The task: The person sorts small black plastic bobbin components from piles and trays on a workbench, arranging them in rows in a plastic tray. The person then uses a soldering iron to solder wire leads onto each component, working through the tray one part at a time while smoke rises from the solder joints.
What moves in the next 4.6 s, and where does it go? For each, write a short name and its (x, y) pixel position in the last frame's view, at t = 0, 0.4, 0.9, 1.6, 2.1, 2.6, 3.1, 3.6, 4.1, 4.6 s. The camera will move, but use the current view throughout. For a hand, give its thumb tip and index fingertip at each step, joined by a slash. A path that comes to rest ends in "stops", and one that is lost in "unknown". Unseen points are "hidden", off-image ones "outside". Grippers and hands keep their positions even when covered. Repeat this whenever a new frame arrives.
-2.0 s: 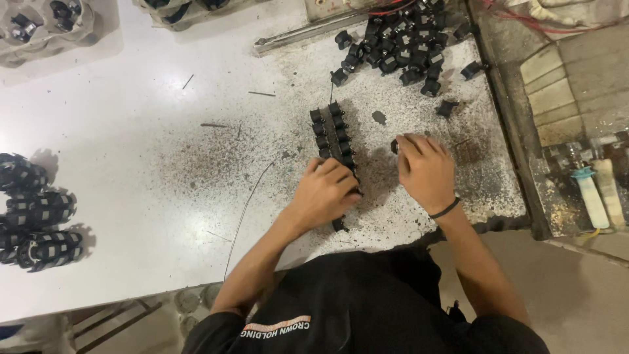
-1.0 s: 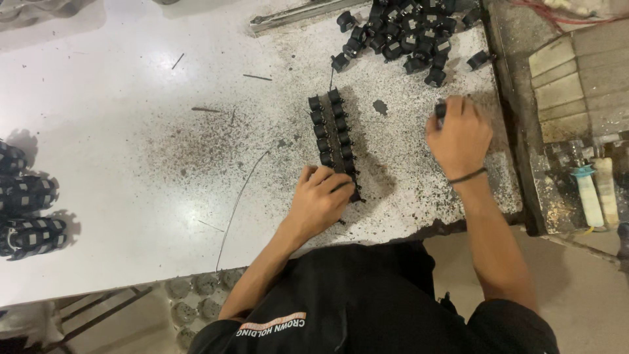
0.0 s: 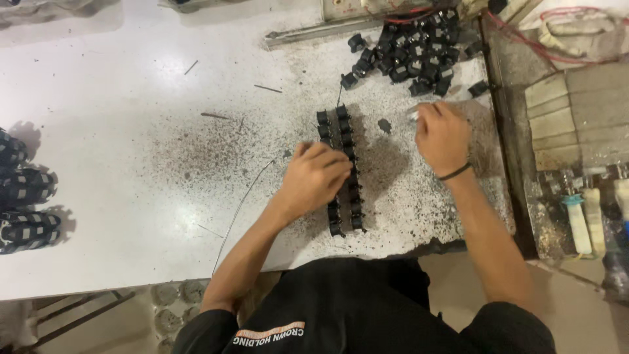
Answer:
black plastic bobbin: (404, 115) (382, 123) (359, 109) stops
black plastic bobbin: (349, 81) (349, 81) (344, 81) (363, 118) hidden hidden hidden hidden hidden hidden
black plastic bobbin: hidden hidden hidden hidden (385, 118) (367, 136) hidden hidden hidden hidden
black plastic bobbin: hidden hidden hidden hidden hidden hidden (398, 100) (366, 151) hidden hidden
black plastic bobbin: hidden hidden hidden hidden hidden hidden hidden hidden (398, 146) (375, 163)
left hand: (345, 172)/(347, 166) (343, 113)/(347, 104) (343, 116)/(347, 103) (358, 112)/(365, 105) (363, 128)/(372, 112) (363, 127)/(373, 112) (366, 143)/(378, 105) (363, 142)/(374, 111) (367, 159)/(377, 105) (366, 157)/(374, 108)
right hand: (421, 117)/(417, 108) (388, 132)/(384, 118) (356, 88)/(343, 74) (372, 113)/(376, 113) (393, 120)/(389, 108) (371, 132)/(381, 138) (395, 113)/(401, 99) (370, 156)/(375, 151) (392, 154)/(404, 148) (378, 171)/(386, 167)

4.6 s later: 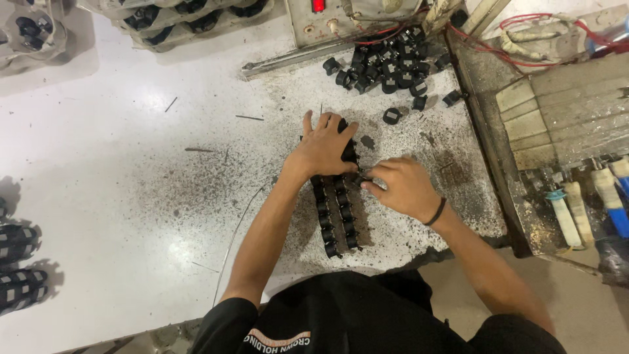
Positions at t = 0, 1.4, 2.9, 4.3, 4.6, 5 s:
black plastic bobbin: (363, 178) (362, 191) hidden hidden hidden hidden
black plastic bobbin: hidden hidden (413, 93) (369, 228) (368, 230) (368, 221)
left hand: (353, 173)/(355, 124) (359, 186)/(365, 129) (360, 207)/(362, 203) (362, 215)/(365, 209) stops
right hand: (366, 186)/(374, 181) (398, 121)/(412, 116) (414, 103)/(422, 87) (373, 241)/(374, 223) (372, 240)/(379, 231) (443, 123)/(440, 114)

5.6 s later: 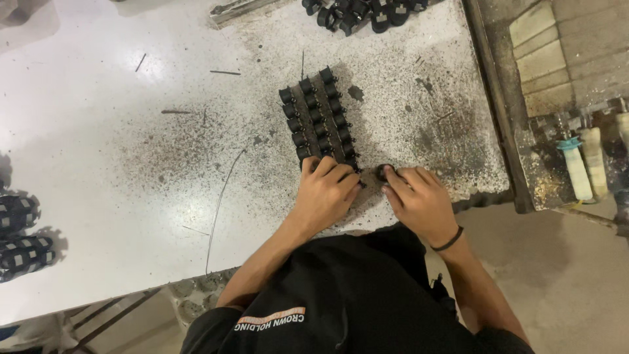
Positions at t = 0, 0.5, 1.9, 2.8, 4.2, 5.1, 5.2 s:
black plastic bobbin: (383, 173) (366, 203) (360, 195) stops
left hand: (355, 187)/(355, 180) (352, 190)/(356, 183) (341, 75)/(341, 60) (356, 90)/(359, 63) (362, 104)/(365, 65) (366, 122)/(368, 65) (367, 122)/(368, 66)
right hand: (394, 184)/(391, 172) (365, 200)/(374, 201) (381, 66)/(373, 52) (371, 37)/(375, 17) (367, 116)/(377, 117) (389, 129)/(389, 122) (377, 138)/(382, 136)

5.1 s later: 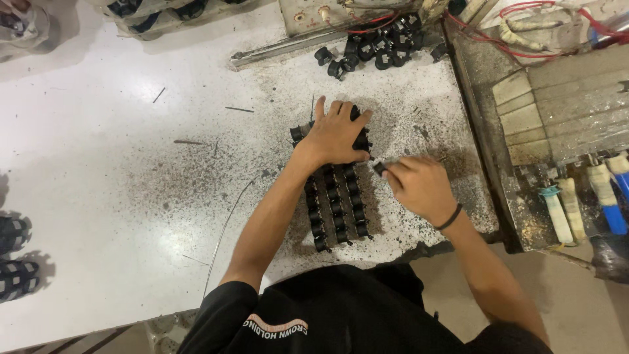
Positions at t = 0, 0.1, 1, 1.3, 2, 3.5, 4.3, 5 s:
black plastic bobbin: (379, 168) (374, 178) (375, 186) (371, 180) hidden hidden hidden hidden
black plastic bobbin: (438, 51) (438, 51) (438, 51) (438, 51) (403, 93) hidden hidden hidden
black plastic bobbin: hidden hidden hidden hidden hidden hidden (408, 182) (375, 209)
left hand: (365, 161)/(369, 112) (366, 161)/(369, 113) (369, 178)/(379, 113) (369, 175)/(376, 115) (369, 191)/(381, 113) (368, 204)/(373, 197) stops
right hand: (387, 170)/(387, 163) (376, 177)/(380, 176) (382, 191)/(386, 188) (408, 117)/(409, 113) (400, 105)/(405, 85) (354, 70)/(353, 65) (413, 195)/(406, 179) (411, 127)/(433, 115)

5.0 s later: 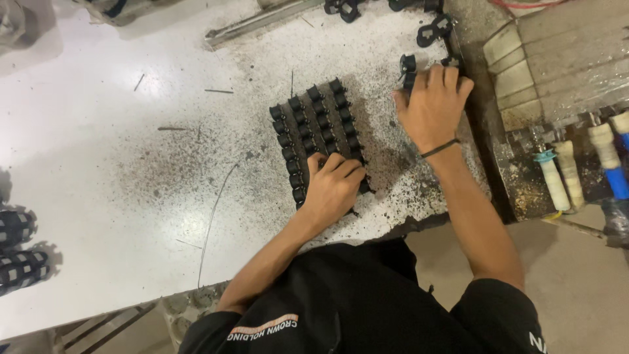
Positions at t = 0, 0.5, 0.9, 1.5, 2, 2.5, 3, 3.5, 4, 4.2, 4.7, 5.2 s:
black plastic bobbin: (408, 83) (375, 208) (374, 203) (372, 209) (367, 200) stops
black plastic bobbin: (408, 64) (408, 64) (408, 64) (408, 64) (388, 76) (353, 82) hidden hidden hidden hidden hidden hidden
black plastic bobbin: hidden hidden hidden hidden (427, 36) (426, 32) (362, 96) hidden hidden hidden hidden hidden
black plastic bobbin: hidden hidden hidden hidden hidden hidden (440, 33) (401, 68) (368, 112) (366, 111) hidden hidden
black plastic bobbin: hidden hidden hidden hidden hidden hidden (441, 83) (441, 83) (441, 83) (436, 85) (372, 124) (372, 126)
black plastic bobbin: hidden hidden hidden hidden hidden hidden (451, 65) (451, 65) (451, 65) (451, 65) (451, 65) (405, 131)
left hand: (354, 180)/(361, 174) (365, 198)/(368, 190) (365, 197)/(368, 189) (365, 203)/(368, 191) (347, 141)/(346, 139) (337, 90)/(341, 78) (358, 83)/(367, 74) (362, 100)/(368, 84) (365, 101)/(371, 85) (366, 100)/(374, 81) (367, 116)/(373, 82) (373, 121)/(376, 77)
right hand: (401, 97)/(423, 81) (382, 214)/(384, 204) (398, 191)/(400, 187) (376, 210)/(382, 206) (392, 78)/(391, 73) (419, 53)/(424, 34) (370, 101)/(372, 97) (401, 79)/(408, 68) (374, 113)/(381, 114) (419, 94)/(435, 90) (379, 127)/(383, 119) (409, 129)/(412, 124)

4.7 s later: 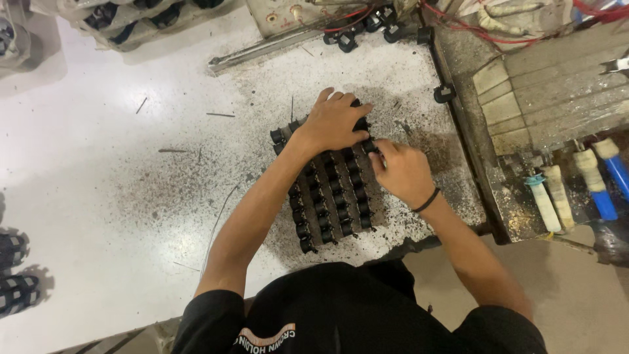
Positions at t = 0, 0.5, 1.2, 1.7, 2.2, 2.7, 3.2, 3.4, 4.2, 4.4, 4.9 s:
black plastic bobbin: (443, 93) (401, 154) (371, 159) hidden hidden hidden hidden hidden hidden hidden hidden
black plastic bobbin: (426, 35) (426, 35) (414, 42) (385, 187) (374, 173) hidden hidden hidden hidden hidden hidden
bunch of black bobbins: (369, 29) (369, 29) (369, 29) (369, 29) (369, 29) (344, 30) (373, 49) (402, 84) (421, 107) (424, 117) (424, 117)
black plastic bobbin: hidden hidden hidden hidden hidden hidden hidden hidden (394, 118) (404, 140) (404, 197)
left hand: (365, 139)/(370, 106) (370, 144)/(373, 102) (372, 150)/(371, 103) (372, 169)/(378, 103) (373, 166)/(369, 105) (374, 165)/(367, 104) (375, 160)/(368, 103) (375, 159)/(369, 100) (372, 179)/(376, 103) (369, 187)/(371, 130) (370, 181)/(372, 178)
right hand: (376, 150)/(381, 143) (406, 152)/(408, 147) (404, 44)/(423, 27) (386, 191)/(390, 182) (390, 82)/(393, 67) (306, 35)/(349, 3) (359, 60)/(377, 30) (387, 95)/(402, 67) (392, 120)/(399, 105) (398, 147)/(407, 132) (409, 208)/(406, 187)

